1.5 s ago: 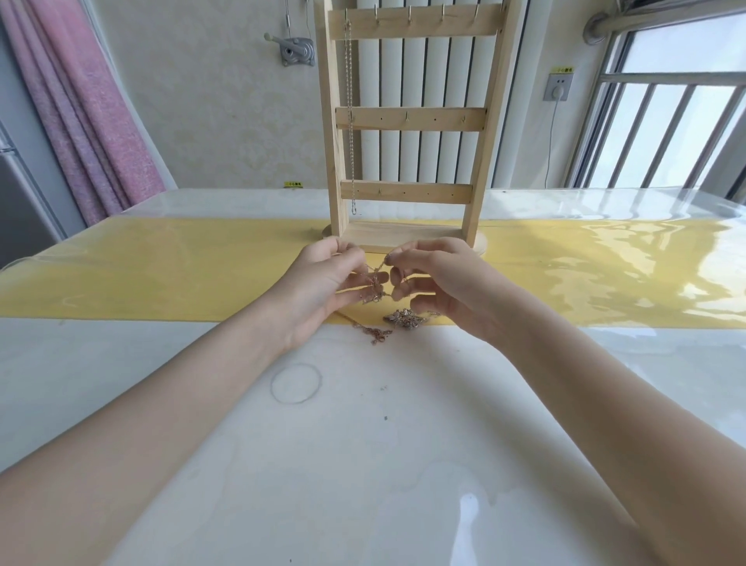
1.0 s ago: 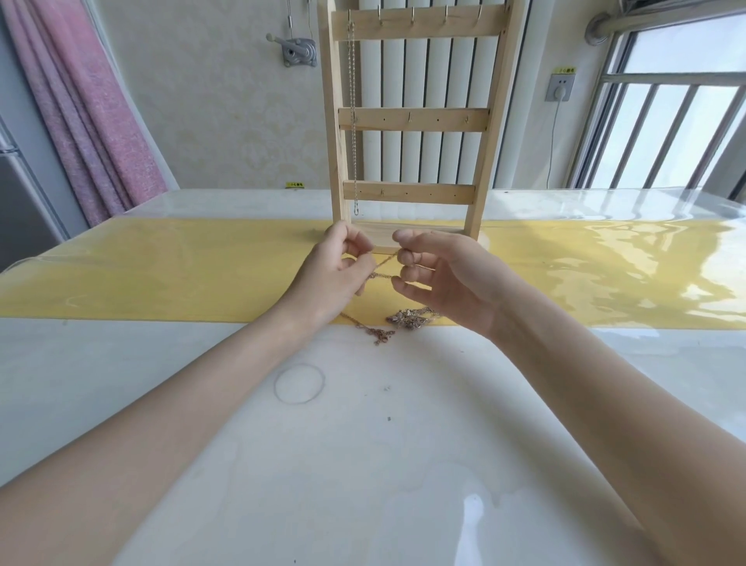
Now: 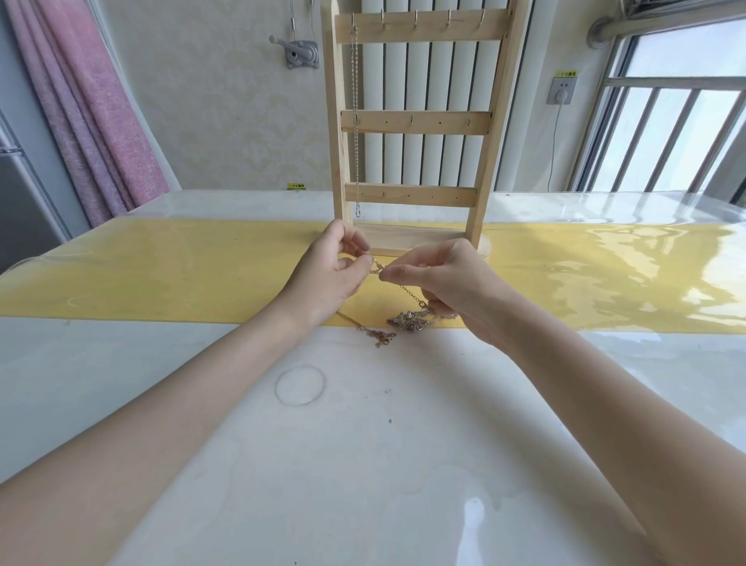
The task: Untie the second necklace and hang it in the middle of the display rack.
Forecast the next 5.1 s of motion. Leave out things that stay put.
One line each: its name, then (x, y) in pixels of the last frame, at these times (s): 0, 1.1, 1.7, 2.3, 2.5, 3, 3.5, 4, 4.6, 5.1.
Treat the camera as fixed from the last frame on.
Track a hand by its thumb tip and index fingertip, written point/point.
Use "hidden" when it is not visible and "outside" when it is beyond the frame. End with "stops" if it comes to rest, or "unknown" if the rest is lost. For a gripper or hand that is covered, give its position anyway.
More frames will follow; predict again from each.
thin gold necklace with rectangular pendant: (390, 280) (383, 275) (380, 271) (398, 278) (397, 276) (390, 277) (390, 275) (390, 284) (385, 284) (379, 290)
left hand: (366, 254)/(366, 248) (370, 265)/(361, 259) (384, 279)/(389, 261) (373, 256)/(364, 248) (380, 257)/(381, 251) (389, 274)/(390, 275) (394, 282)/(390, 272) (390, 279)/(391, 278) (379, 275)/(380, 267) (382, 276)/(378, 262)
right hand: (378, 274)/(383, 282) (387, 262)/(395, 272) (392, 245)/(396, 252) (398, 252)/(403, 258) (401, 245)/(406, 250) (398, 252)/(405, 256) (404, 256)/(396, 253) (390, 288)/(374, 255) (394, 293)/(372, 262) (377, 267)/(378, 274)

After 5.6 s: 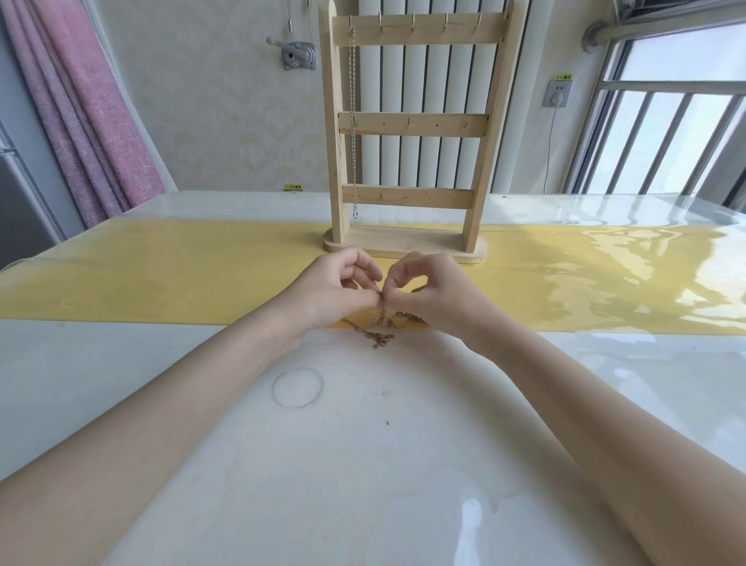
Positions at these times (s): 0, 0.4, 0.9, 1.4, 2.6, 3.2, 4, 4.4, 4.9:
thin gold necklace with rectangular pendant: (382, 309) (375, 295) (372, 302) (382, 310) (376, 312) (378, 298) (385, 296) (379, 299) (388, 286)
left hand: (384, 295)/(385, 278) (376, 293)/(371, 274) (376, 278)/(376, 260) (395, 298)/(382, 279) (376, 288)/(383, 300) (378, 271)/(383, 277) (386, 269)/(388, 279) (389, 267)/(383, 271) (391, 263)/(395, 265)
right hand: (378, 298)/(382, 305) (398, 280)/(402, 286) (379, 277)/(379, 286) (383, 291)/(395, 303) (380, 293)/(386, 299) (378, 285)/(386, 290) (387, 269)/(392, 284) (382, 276)/(390, 286) (396, 260)/(410, 262)

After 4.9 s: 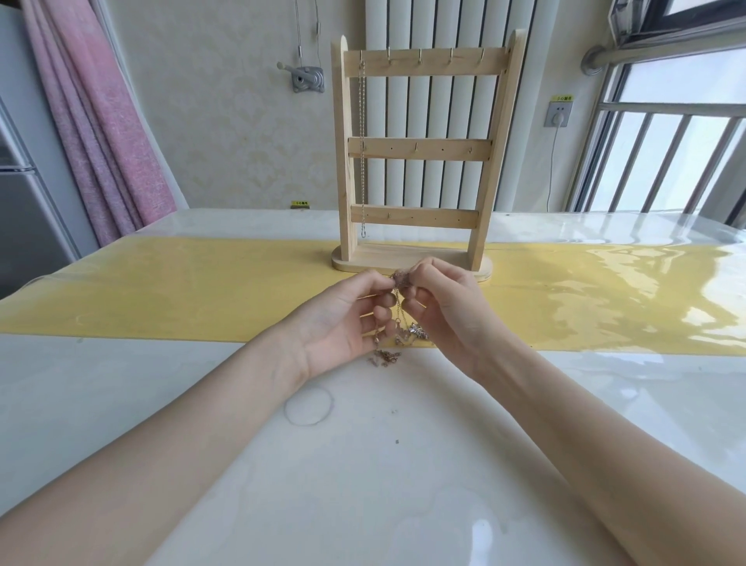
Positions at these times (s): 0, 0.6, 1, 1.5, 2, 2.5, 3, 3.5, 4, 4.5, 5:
thin gold necklace with rectangular pendant: (396, 306) (390, 306) (396, 305) (374, 304) (382, 297) (383, 283) (389, 290) (375, 297) (354, 311) (380, 311) (392, 281)
left hand: (399, 283)/(403, 286) (384, 279)/(382, 276) (390, 287)/(381, 274) (362, 274)/(373, 282) (380, 276)/(373, 272) (362, 273)/(361, 269) (370, 292)/(373, 275) (328, 234)/(355, 243) (359, 241)/(384, 235) (375, 261)/(394, 260) (364, 266)/(379, 268)
right hand: (404, 281)/(417, 283) (388, 288)/(390, 277) (396, 281)/(393, 285) (384, 283)/(392, 297) (405, 279)/(404, 284) (401, 269)/(408, 276) (411, 272)/(423, 274) (402, 279)/(412, 279) (387, 293)/(382, 289) (373, 292)/(377, 307) (431, 261)/(428, 267)

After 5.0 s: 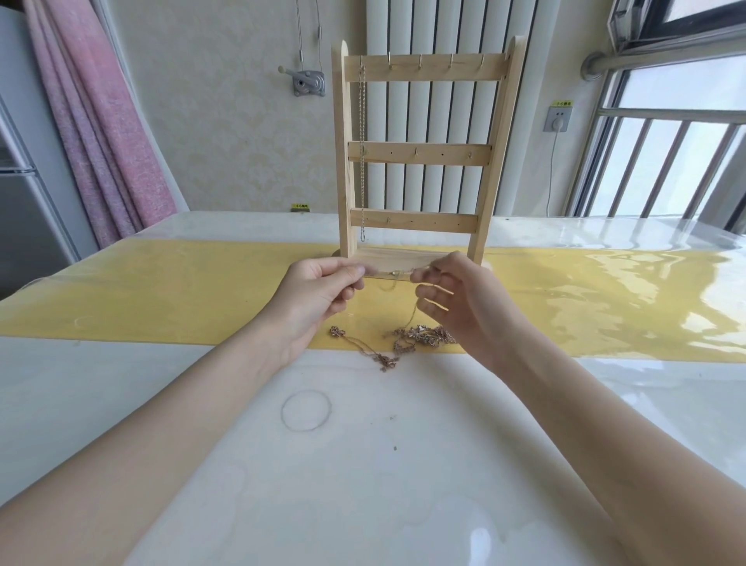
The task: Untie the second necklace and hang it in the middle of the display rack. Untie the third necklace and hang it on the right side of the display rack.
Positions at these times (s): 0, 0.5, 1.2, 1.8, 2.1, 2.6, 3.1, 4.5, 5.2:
thin gold necklace with rectangular pendant: (392, 286) (386, 291) (339, 154) (375, 105) (385, 115) (379, 95) (407, 139) (387, 183) (387, 183)
rose-gold necklace with small charm: (368, 352) (368, 352) (368, 352) (368, 352) (368, 352) hidden hidden (372, 351) (383, 345)
left hand: (363, 270)/(378, 273) (394, 252)/(403, 270) (390, 61)/(404, 82) (365, 57)/(379, 76) (364, 56)/(379, 76) (365, 73)/(380, 88) (373, 109)/(393, 123) (360, 340)/(370, 339) (393, 315)/(401, 305)
right hand: (431, 265)/(428, 272) (411, 224)/(401, 230) (378, 109)/(371, 126) (386, 43)/(382, 58) (398, 33)/(388, 39) (402, 22)/(384, 28) (412, 85)/(398, 62) (384, 349)/(379, 349) (397, 311)/(395, 323)

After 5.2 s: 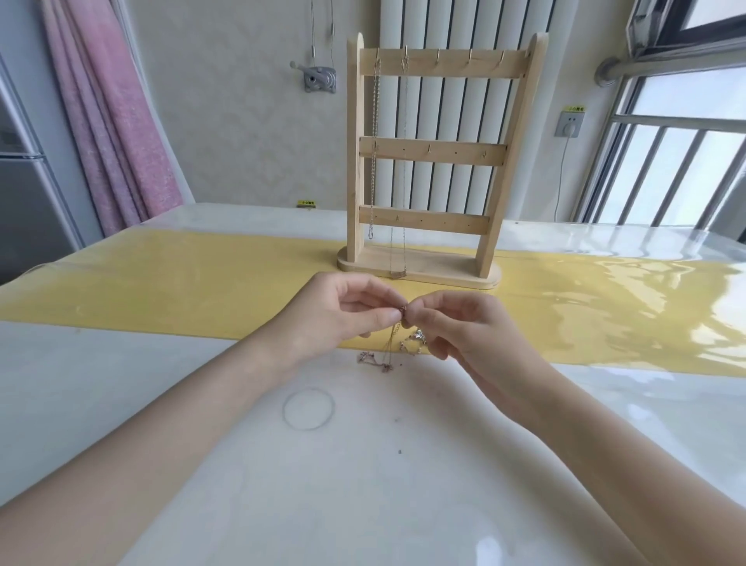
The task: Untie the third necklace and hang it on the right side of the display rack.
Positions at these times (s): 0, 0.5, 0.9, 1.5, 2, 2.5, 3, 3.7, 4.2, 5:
rose-gold necklace with small charm: (389, 345) (386, 345) (386, 345) (386, 347) (388, 352) (396, 345) (400, 337) (400, 331) (396, 340) (401, 310)
left hand: (402, 314)/(410, 305) (398, 321)/(401, 314) (398, 319)/(403, 314) (395, 320)/(406, 319) (402, 331)/(404, 333) (398, 315)/(397, 327) (398, 314)/(397, 326) (371, 290)/(359, 287) (369, 319)/(373, 314) (391, 305)/(396, 309)
right hand: (406, 311)/(403, 323) (407, 334)/(411, 333) (400, 331)/(400, 330) (399, 326)/(401, 339) (404, 329)/(406, 341) (426, 315)/(432, 325) (429, 309)/(446, 297) (432, 306)/(432, 323) (468, 272)/(450, 293) (454, 270)/(417, 290)

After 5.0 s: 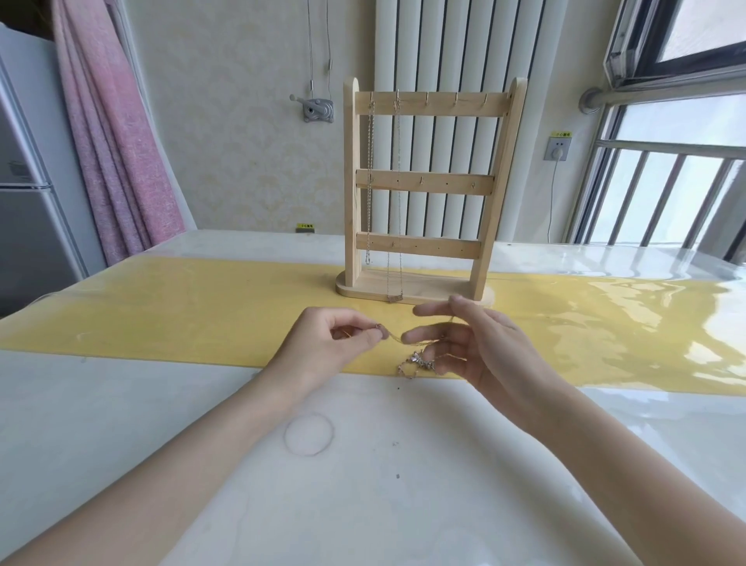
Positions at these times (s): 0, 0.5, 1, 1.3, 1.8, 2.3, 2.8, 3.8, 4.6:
rose-gold necklace with small charm: (395, 338) (389, 326) (381, 367) (392, 379) (396, 378) (393, 383) (390, 384) (395, 380) (391, 389)
left hand: (387, 331)/(392, 334) (376, 315)/(380, 318) (396, 335)/(397, 339) (395, 348)/(398, 353) (397, 341)/(403, 325) (400, 359)/(397, 363) (391, 360)/(387, 370) (395, 345)/(397, 354) (399, 366)/(401, 371)
right hand: (447, 296)/(412, 315) (435, 310)/(406, 339) (408, 332)/(409, 341) (396, 345)/(402, 351) (406, 345)/(410, 347) (396, 358)/(402, 358) (390, 367)/(401, 371) (396, 345)/(398, 349) (395, 368)/(403, 368)

